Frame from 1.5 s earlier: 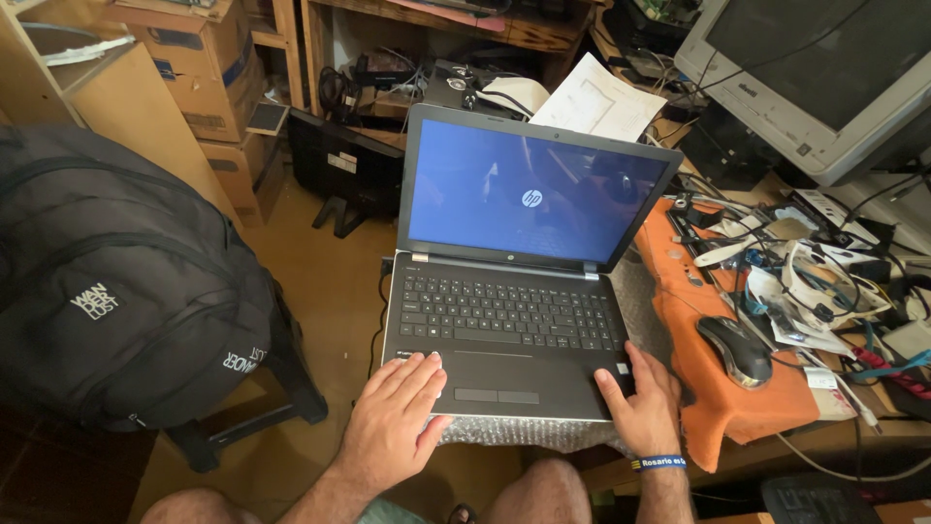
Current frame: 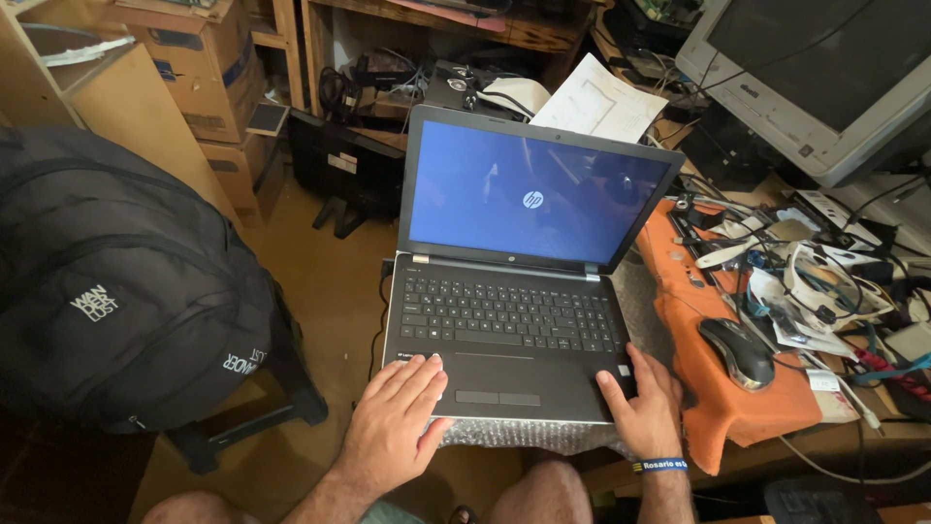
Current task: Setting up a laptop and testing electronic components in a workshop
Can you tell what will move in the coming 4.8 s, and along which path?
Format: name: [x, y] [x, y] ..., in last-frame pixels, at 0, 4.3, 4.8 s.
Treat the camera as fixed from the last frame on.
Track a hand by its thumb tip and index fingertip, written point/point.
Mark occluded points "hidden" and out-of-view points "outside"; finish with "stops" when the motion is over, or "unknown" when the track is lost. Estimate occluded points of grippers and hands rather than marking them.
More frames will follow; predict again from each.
black and silver computer mouse: [736, 354] [719, 343] [720, 345]
right hand: [604, 377]/[630, 347] [704, 348]/[709, 313] [706, 346]/[709, 314]

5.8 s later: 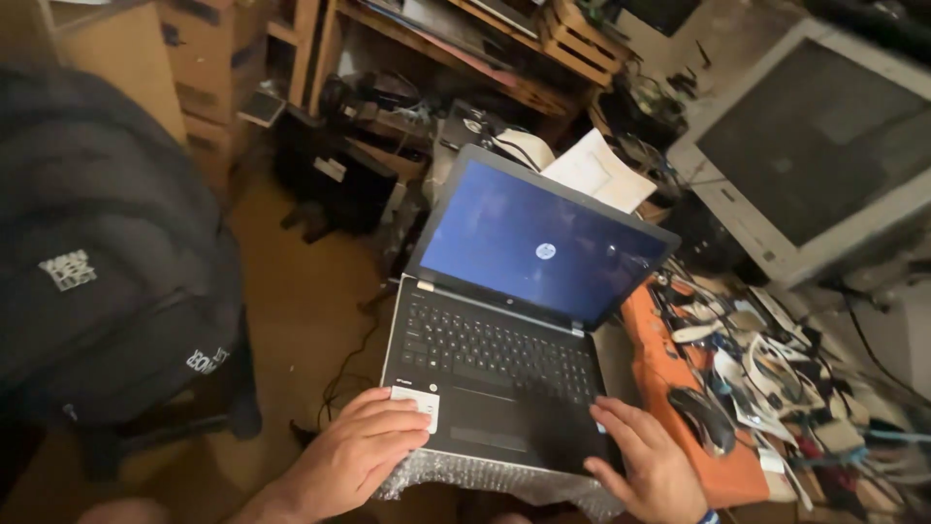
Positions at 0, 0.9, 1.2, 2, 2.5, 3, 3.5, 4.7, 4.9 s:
left hand: [410, 450]/[428, 437] [418, 439]/[429, 439] [422, 435]/[431, 440] [418, 444]/[429, 442] [420, 433]/[430, 443] [421, 442]/[430, 444] [426, 460]/[433, 449] [468, 352]/[442, 306] [465, 354]/[442, 308]
right hand: [587, 462]/[595, 408] [577, 485]/[618, 395] [579, 488]/[617, 397] [577, 490]/[616, 400] [578, 490]/[615, 400] [579, 492]/[615, 403] stops

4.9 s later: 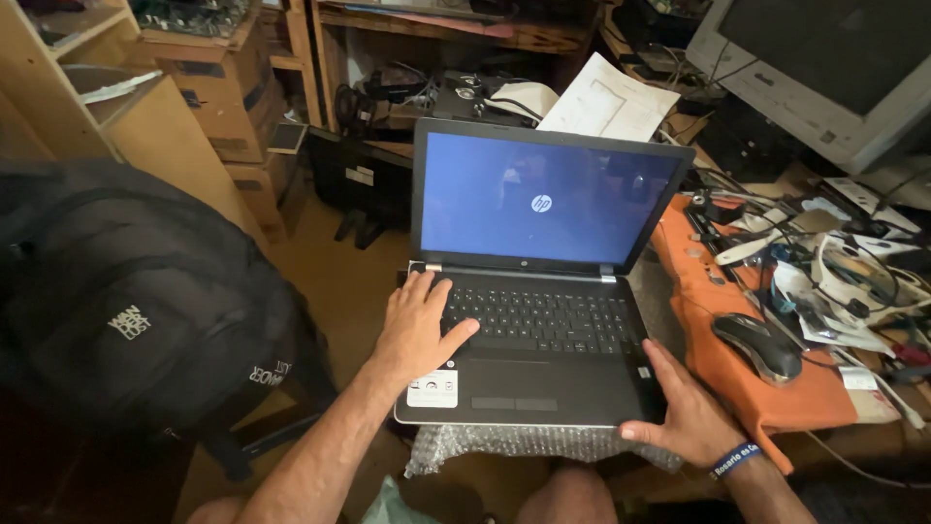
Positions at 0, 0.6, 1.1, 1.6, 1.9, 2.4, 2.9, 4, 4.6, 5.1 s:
left hand: [474, 321]/[447, 281] [474, 322]/[446, 282] [474, 324]/[446, 282] [398, 294]/[405, 272] [410, 299]/[417, 276] [398, 303]/[427, 278] stops

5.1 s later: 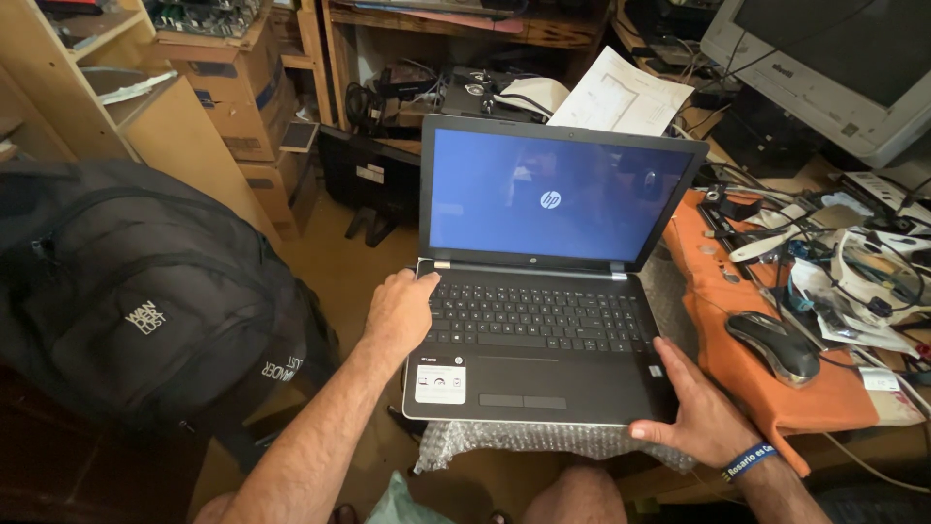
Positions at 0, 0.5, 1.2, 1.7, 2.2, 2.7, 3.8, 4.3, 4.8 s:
black Wanderlust backpack: [148, 297] [148, 297] [148, 297] [148, 297] [148, 297] [161, 308] [155, 293] [95, 302] [114, 306]
left hand: [404, 302]/[435, 273] [408, 303]/[436, 273] [408, 303]/[436, 274] [421, 306]/[436, 287] [154, 374]/[148, 358] [146, 401]/[159, 409] [145, 425]/[139, 432] [29, 332]/[37, 341] [73, 371]/[51, 376]
right hand: [631, 433]/[659, 339] [631, 432]/[659, 339] [633, 434]/[660, 341] [672, 333]/[697, 298] [617, 421]/[627, 327] [281, 508]/[253, 439] [166, 266]/[151, 268] [46, 381]/[30, 337] [75, 303]/[99, 295]

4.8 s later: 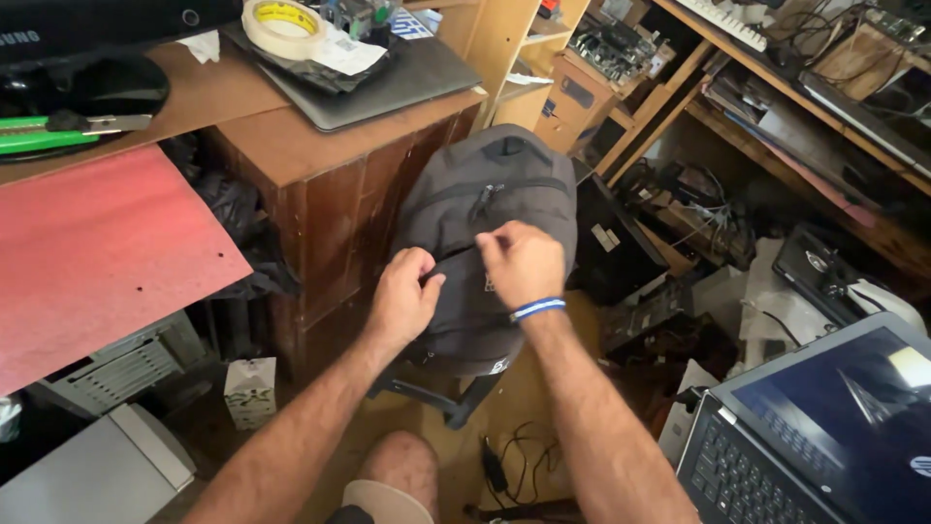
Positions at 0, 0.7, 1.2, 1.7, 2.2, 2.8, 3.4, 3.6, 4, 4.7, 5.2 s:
black Wanderlust backpack: [483, 250] [481, 255] [480, 264] [470, 288] [467, 289] [467, 295] [463, 304] [459, 283] [455, 261] [488, 232] [477, 241]
left hand: [439, 279]/[429, 273] [439, 383]/[459, 384] [453, 342]/[483, 348] [462, 326]/[454, 333] [438, 340]/[440, 346] [444, 360]/[451, 363] [518, 341]/[513, 330] [521, 334]/[514, 335] [470, 276]/[499, 316] [451, 282]/[451, 289] [429, 341]/[417, 330]
right hand: [479, 237]/[493, 241] [574, 296]/[574, 279] [533, 411]/[514, 388] [540, 467]/[531, 457] [539, 469]/[522, 448] [553, 459]/[523, 447] [561, 458]/[526, 445] [562, 435]/[538, 427] [541, 320]/[535, 326] [577, 244]/[573, 237] [548, 248]/[544, 244]

